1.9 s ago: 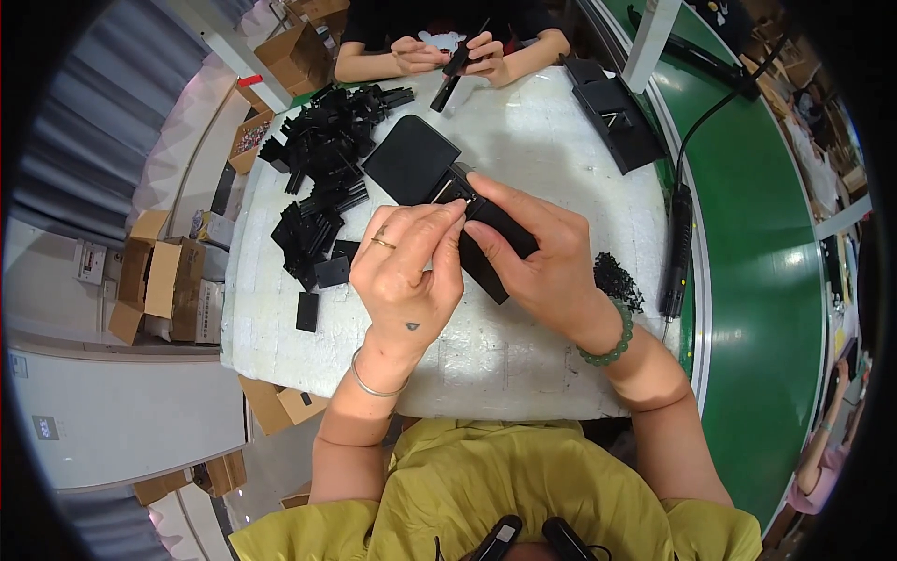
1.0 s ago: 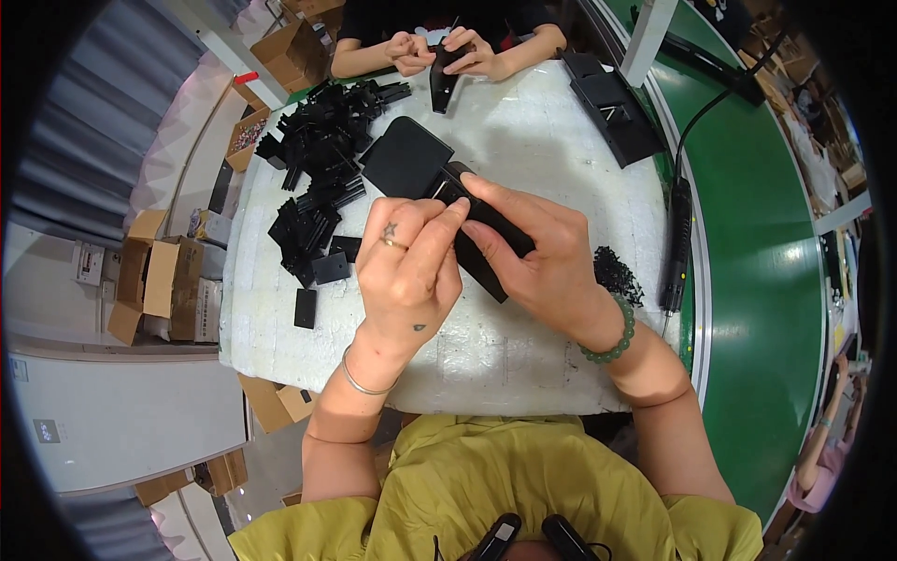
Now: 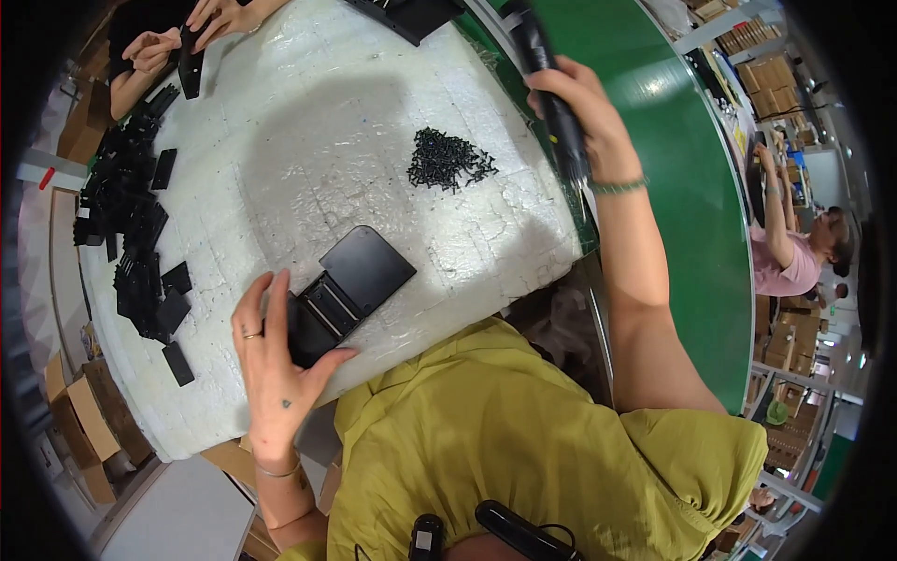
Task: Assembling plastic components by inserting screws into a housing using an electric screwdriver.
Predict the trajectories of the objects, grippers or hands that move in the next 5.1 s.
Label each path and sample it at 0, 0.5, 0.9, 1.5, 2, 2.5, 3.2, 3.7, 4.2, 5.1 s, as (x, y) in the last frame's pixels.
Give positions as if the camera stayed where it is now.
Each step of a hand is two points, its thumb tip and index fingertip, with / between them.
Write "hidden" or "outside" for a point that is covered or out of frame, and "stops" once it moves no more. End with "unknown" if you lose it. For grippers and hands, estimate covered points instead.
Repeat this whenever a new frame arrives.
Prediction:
black electric screwdriver: (549, 95) (590, 100) (604, 108) (631, 131) (640, 151) (592, 190) (578, 154) (559, 161) (486, 223) (340, 318)
black plastic housing: (334, 302) (344, 310) (344, 310) (344, 310) (344, 310) (344, 310) (344, 310) (344, 310) (355, 293) (388, 291)
small black cover plate: (172, 311) (172, 311) (172, 311) (172, 311) (172, 311) (172, 311) (243, 296) (325, 305) (329, 303) (341, 284)
left hand: (344, 350)/(285, 271) (367, 300)/(356, 243) (402, 244)/(411, 195) (456, 187)/(459, 168) (442, 183)/(435, 166) (414, 237)/(406, 207) (247, 311)/(227, 272) (334, 312)/(323, 282) (348, 308)/(316, 278) (360, 288)/(338, 271)
right hand: (532, 78)/(529, 71) (546, 84)/(554, 45) (550, 97)/(567, 56) (608, 103)/(627, 44) (652, 135)/(690, 50) (591, 206)/(638, 98) (601, 141)/(603, 11) (568, 140)/(585, 62) (436, 329)/(344, 173) (264, 360)/(212, 319)

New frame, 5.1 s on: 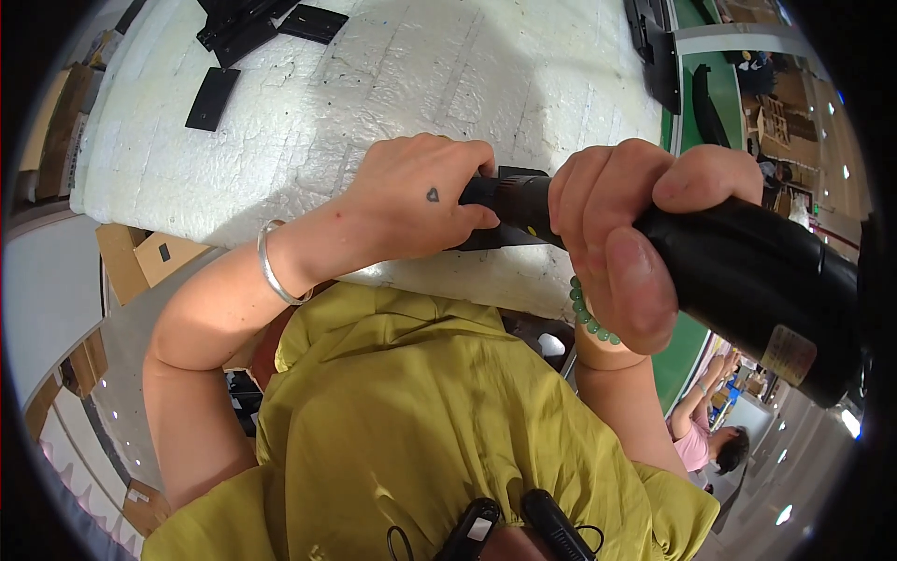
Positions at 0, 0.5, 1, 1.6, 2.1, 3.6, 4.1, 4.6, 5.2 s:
black electric screwdriver: (673, 259) (765, 272) (720, 249) (737, 305) (730, 330) (691, 284) (689, 215) (701, 200) (668, 240)
black plastic housing: (491, 231) (481, 210) (493, 198) (415, 164) (415, 164) (509, 191) (602, 166) (606, 156) (127, 117)
small black cover plate: (476, 192) (472, 194) (502, 180) hidden hidden (494, 176) hidden hidden hidden
left hand: (485, 210)/(473, 178) (484, 213)/(482, 177) (505, 204)/(531, 152) (597, 230)/(607, 215) (554, 238)/(588, 218) (493, 197)/(484, 155) (594, 180)/(582, 135) (441, 189)/(462, 158) (237, 6)/outside
right hand: (599, 222)/(680, 165) (787, 307)/(849, 232) (721, 225)/(733, 211) (765, 314)/(792, 289) (727, 391)/(775, 362) (656, 309)/(717, 256) (595, 236)/(649, 143) (650, 225)/(667, 144) (603, 219)/(648, 187)

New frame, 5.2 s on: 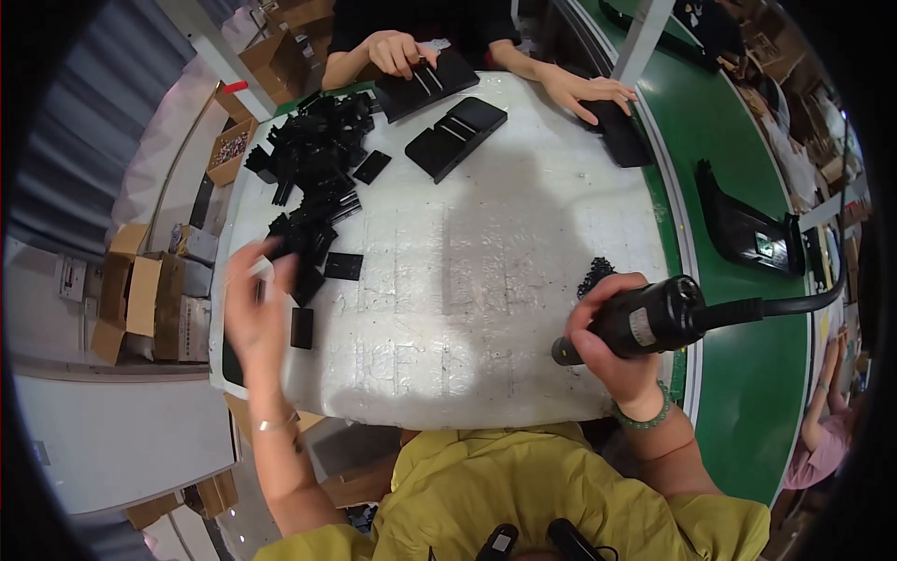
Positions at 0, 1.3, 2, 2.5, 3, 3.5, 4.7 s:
black electric screwdriver: (634, 323) (707, 307) (734, 330) (714, 366) (682, 328) (671, 363) (669, 365)
small black cover plate: (301, 328) (301, 328) (301, 328) (301, 328) (301, 328) (444, 356) (502, 369)
left hand: (281, 274)/(263, 251) (497, 379)/(501, 308) (594, 305)/(594, 291) (593, 337)/(585, 325) (315, 332)/(281, 323) (421, 343)/(432, 314) (499, 340)/(500, 307)
right hand: (567, 338)/(593, 291) (697, 294)/(718, 253) (756, 334)/(790, 271) (748, 391)/(786, 336) (722, 334)/(741, 272) (712, 375)/(737, 318) (710, 383)/(734, 330)

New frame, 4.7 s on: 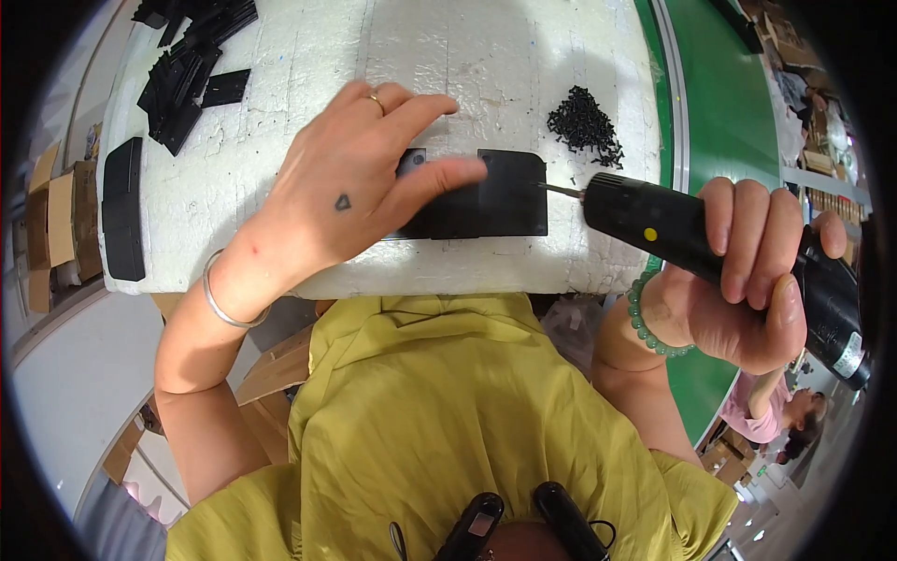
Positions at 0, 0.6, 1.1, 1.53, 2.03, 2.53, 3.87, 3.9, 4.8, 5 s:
black electric screwdriver: (729, 252) (626, 234) (573, 245) (650, 219) (732, 179) (772, 308) (603, 341) (601, 335) (535, 332) (528, 323)
black plastic housing: (469, 201) (463, 218) (461, 225) (467, 219) (501, 182) (394, 170) (488, 182) stops
small black cover plate: (446, 210) (455, 187) (457, 184) (454, 181) (472, 166) hidden (461, 174) stops
left hand: (443, 168)/(448, 120) (447, 197)/(456, 162) (466, 201)/(456, 170) (464, 200)/(457, 169) (499, 191)/(500, 134) (567, 203)/(567, 189) (468, 188)/(452, 135) (469, 188)/(452, 138) (475, 190)/(462, 145) (476, 187)/(462, 141)
right hand: (782, 304)/(830, 243) (612, 264)/(710, 115) (515, 260)/(624, 158) (621, 208)/(685, 105) (712, 154)/(732, 121) (798, 367)/(850, 318) (545, 378)/(657, 343) (546, 373)/(658, 336) (484, 391)/(589, 359) (480, 383)/(582, 348)

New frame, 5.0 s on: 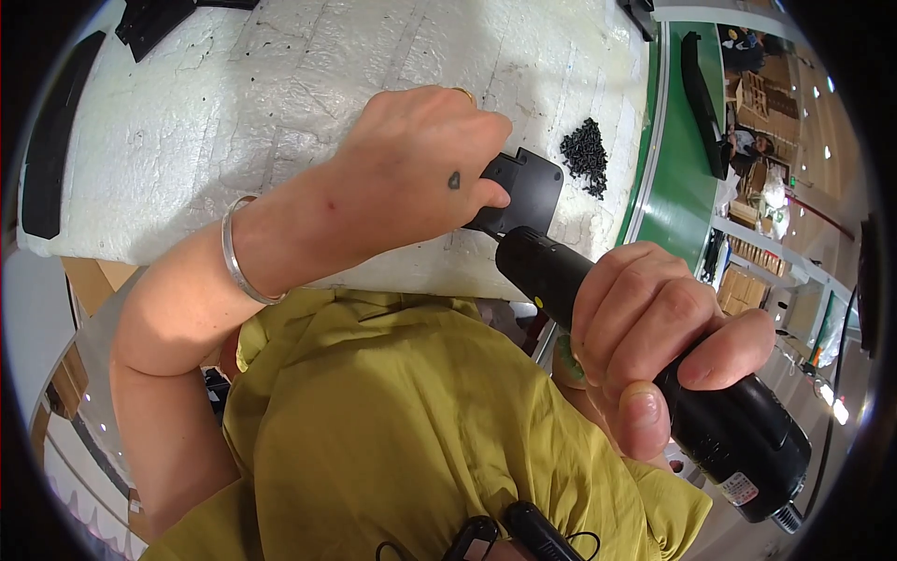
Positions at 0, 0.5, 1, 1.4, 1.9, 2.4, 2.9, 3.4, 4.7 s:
black electric screwdriver: (659, 356) (738, 299) (712, 280) (665, 203) (622, 206) (642, 194) (704, 288) (715, 278) (740, 320)
black plastic housing: (512, 192) (545, 42) (656, 241) (562, 155) (55, 132) hidden hidden hidden hidden
black plastic housing: hidden outside outside outside outside outside outside outside (496, 227)
left hand: (495, 191)/(497, 141) (522, 51)/(490, 11) outside/(555, 129) (390, 272)/(406, 189) (41, 209)/(47, 203) (172, 473)/(175, 474) outside outside (560, 218)/(580, 208)
right hand: (610, 406)/(699, 375) (752, 325)/(788, 230) (618, 310)/(671, 178) (608, 243)/(608, 104) (623, 202)/(607, 101) (676, 186)/(665, 108) (692, 291)/(700, 221) (717, 273)/(723, 224) (771, 373)/(802, 341)

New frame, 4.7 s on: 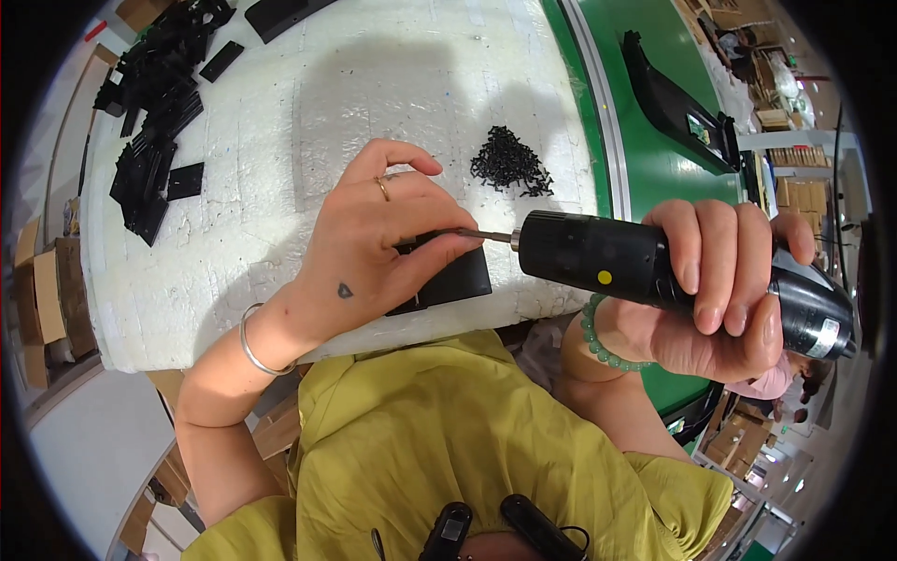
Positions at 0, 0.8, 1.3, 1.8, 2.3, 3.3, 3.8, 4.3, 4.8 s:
black electric screwdriver: (680, 269) (626, 307) (656, 292) (633, 287) (590, 303) (428, 354) (396, 348) (377, 344) (377, 329)
black plastic housing: (437, 273) (437, 273) (437, 273) (437, 273) (437, 273) (421, 283) (421, 283) (431, 275) (433, 273)
small black cover plate: (185, 181) (185, 181) (192, 175) (391, 265) (393, 265) (403, 261) (405, 261) (411, 260) (414, 257)
left hand: (456, 246)/(463, 230) (414, 242)/(421, 198) (208, 191)/(208, 148) (392, 266)/(398, 243) (394, 261)/(391, 210) (419, 275)/(403, 243) (419, 276)/(401, 246) (414, 281)/(409, 247) (412, 281)/(408, 246)
right hand: (766, 328)/(807, 250) (694, 413)/(782, 330) (721, 342)/(786, 249) (722, 350)/(779, 270) (659, 386)/(730, 284) (408, 385)/(452, 336) (399, 376)/(408, 314) (378, 374)/(391, 324) (372, 372)/(403, 327)

